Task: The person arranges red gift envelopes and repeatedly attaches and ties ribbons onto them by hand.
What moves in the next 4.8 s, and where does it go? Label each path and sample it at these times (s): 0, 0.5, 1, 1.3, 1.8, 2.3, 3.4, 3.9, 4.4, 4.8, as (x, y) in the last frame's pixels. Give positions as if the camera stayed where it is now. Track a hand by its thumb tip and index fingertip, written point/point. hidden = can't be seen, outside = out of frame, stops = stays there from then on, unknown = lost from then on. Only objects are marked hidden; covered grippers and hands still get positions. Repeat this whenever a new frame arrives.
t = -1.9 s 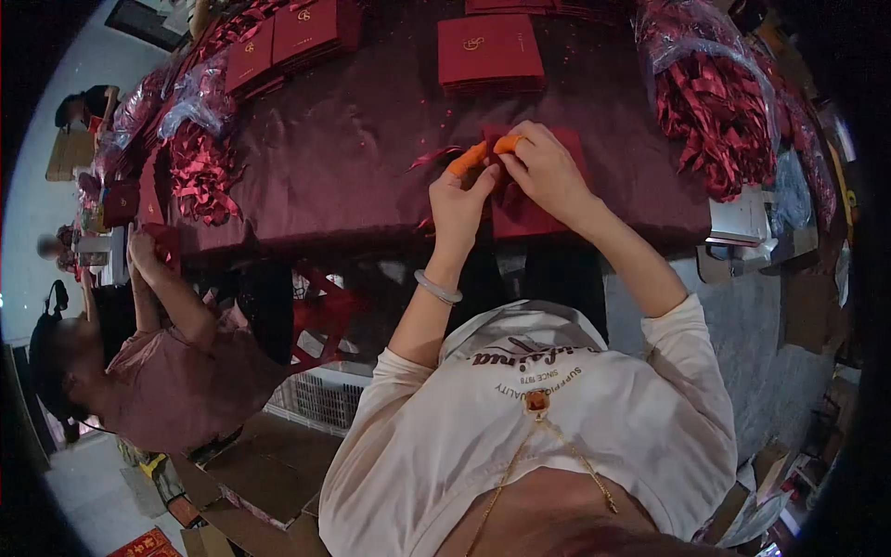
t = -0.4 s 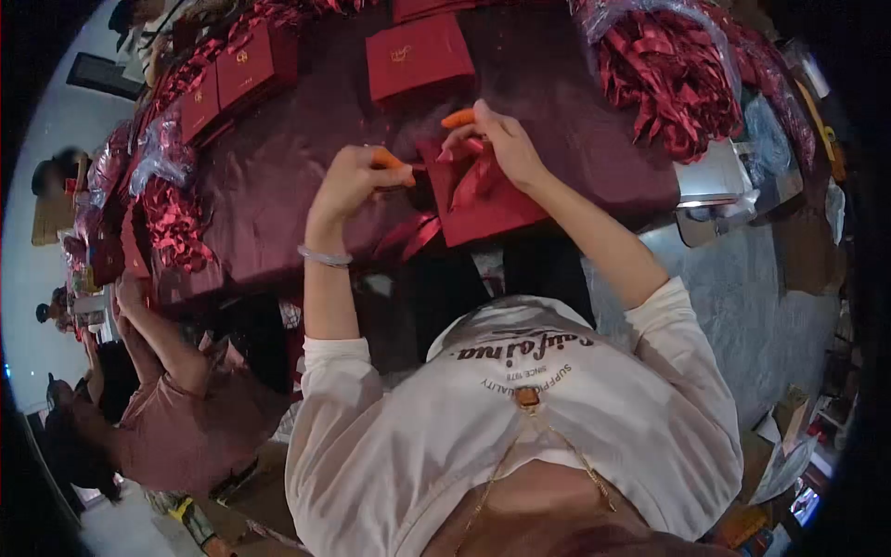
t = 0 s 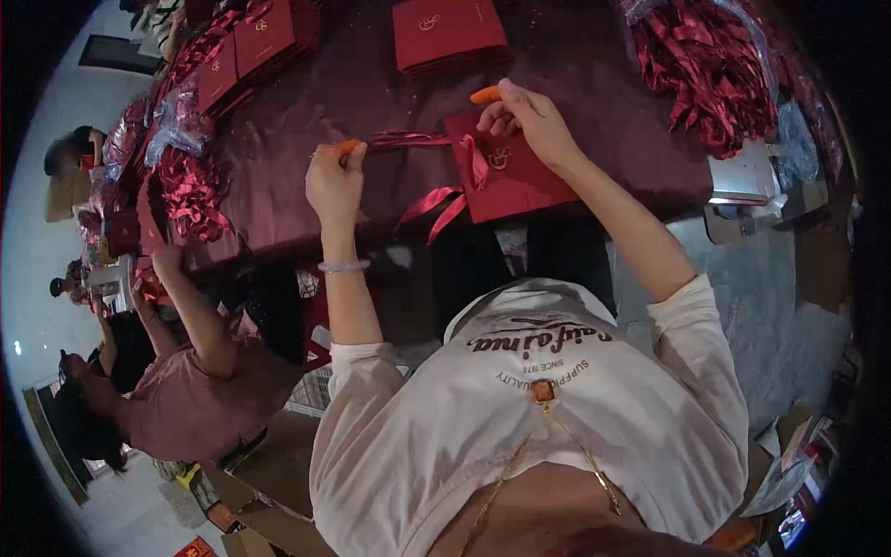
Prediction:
red gift envelope with gold logo: (512, 166) (511, 166) (506, 164) (504, 161) (506, 162) (517, 157) outside outside outside outside
red satin ribbon: (462, 162) (406, 143) (468, 148) (456, 147) (450, 155) (433, 147) hidden hidden hidden hidden
red gift envelope with gold logo: (448, 31) (448, 31) (448, 31) (448, 31) (448, 31) (448, 31) (447, 23) (445, 22) (490, 80) (514, 146)
left hand: (366, 147)/(355, 143) (487, 143)/(454, 136) (463, 150)/(441, 131) (450, 208)/(439, 189) (433, 236)/(417, 215) (464, 214)/(490, 182) (429, 27)/(379, 33) (423, 29)/(383, 26) (440, 94)/(415, 81) (474, 162)/(454, 136)
right hand: (502, 86)/(478, 101) (495, 99)/(481, 95) (487, 111)/(478, 99) (482, 112)/(474, 101) (484, 115)/(474, 107) (514, 133)/(493, 107) outside outside (676, 154)/(678, 140) (740, 101)/(744, 93)

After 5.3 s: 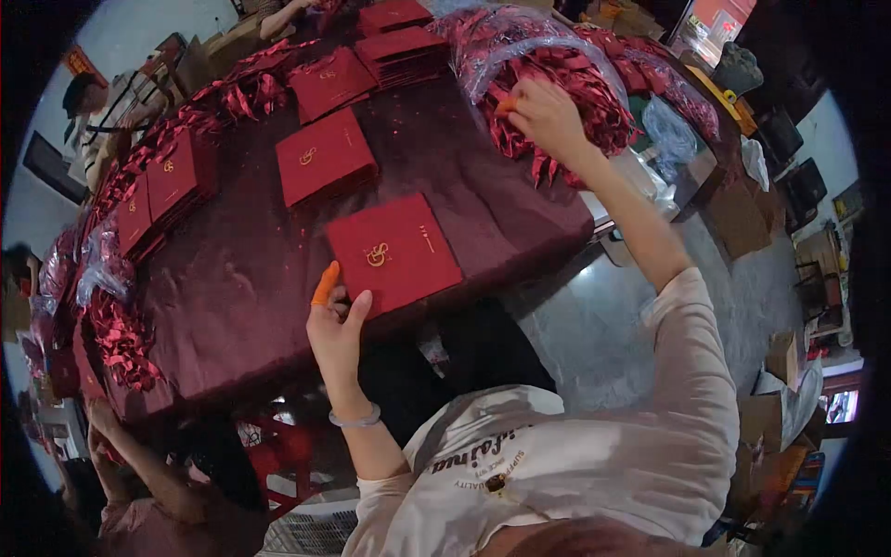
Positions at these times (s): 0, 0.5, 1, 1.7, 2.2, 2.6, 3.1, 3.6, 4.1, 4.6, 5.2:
red gift envelope with gold logo: (393, 255) (396, 249) (387, 252) (386, 256) (392, 253) (388, 250) (381, 241) (379, 238) (374, 243) (377, 250) (379, 251)
red satin ribbon: hidden (525, 166) (521, 177) (484, 232) (481, 242) (467, 237) stops
left hand: (365, 294)/(335, 267) (364, 288)/(338, 265) (360, 293)/(333, 272) (369, 303)/(350, 282) (378, 307)/(357, 285) (374, 312)/(354, 286) (370, 311)/(351, 285) (373, 304)/(353, 281) (385, 312)/(338, 289) (625, 449)/(627, 424) (634, 444)/(618, 425)
right hand: (509, 116)/(507, 110) (560, 99)/(563, 95) (548, 114)/(555, 109) (379, 260)/(368, 253) (387, 284)/(387, 270) (390, 299)/(375, 287) (381, 291)/(371, 282) (373, 284)/(366, 275) (368, 272)/(358, 264) (368, 276)/(358, 266) (366, 279)/(357, 267)

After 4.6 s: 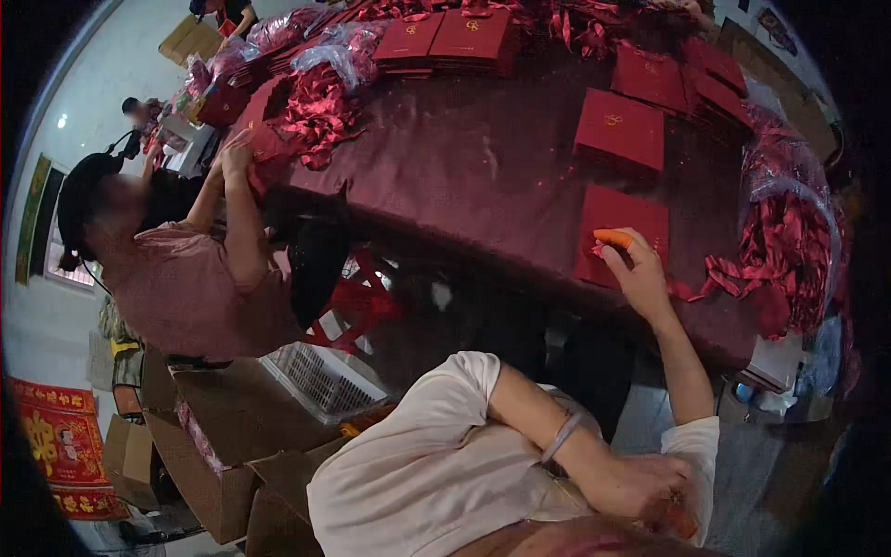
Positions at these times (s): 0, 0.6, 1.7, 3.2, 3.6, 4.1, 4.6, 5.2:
red satin ribbon: (685, 291) (685, 293) (685, 296) (674, 271) (604, 259) (627, 268) (630, 260) (608, 258)
left hand: (635, 536)/(652, 520) (646, 537)/(652, 514) (582, 253)/(587, 225) (531, 246)/(540, 218) (548, 209)/(538, 185) (590, 238)/(567, 209) (591, 240)/(571, 216) (596, 217)/(575, 181)
right hand: (606, 250)/(602, 235) (603, 251)/(602, 236) (606, 258)/(606, 244) (580, 278)/(599, 225) (617, 258)/(625, 240) (699, 300)/(702, 292) (700, 225)/(704, 219) (614, 207)/(610, 197)

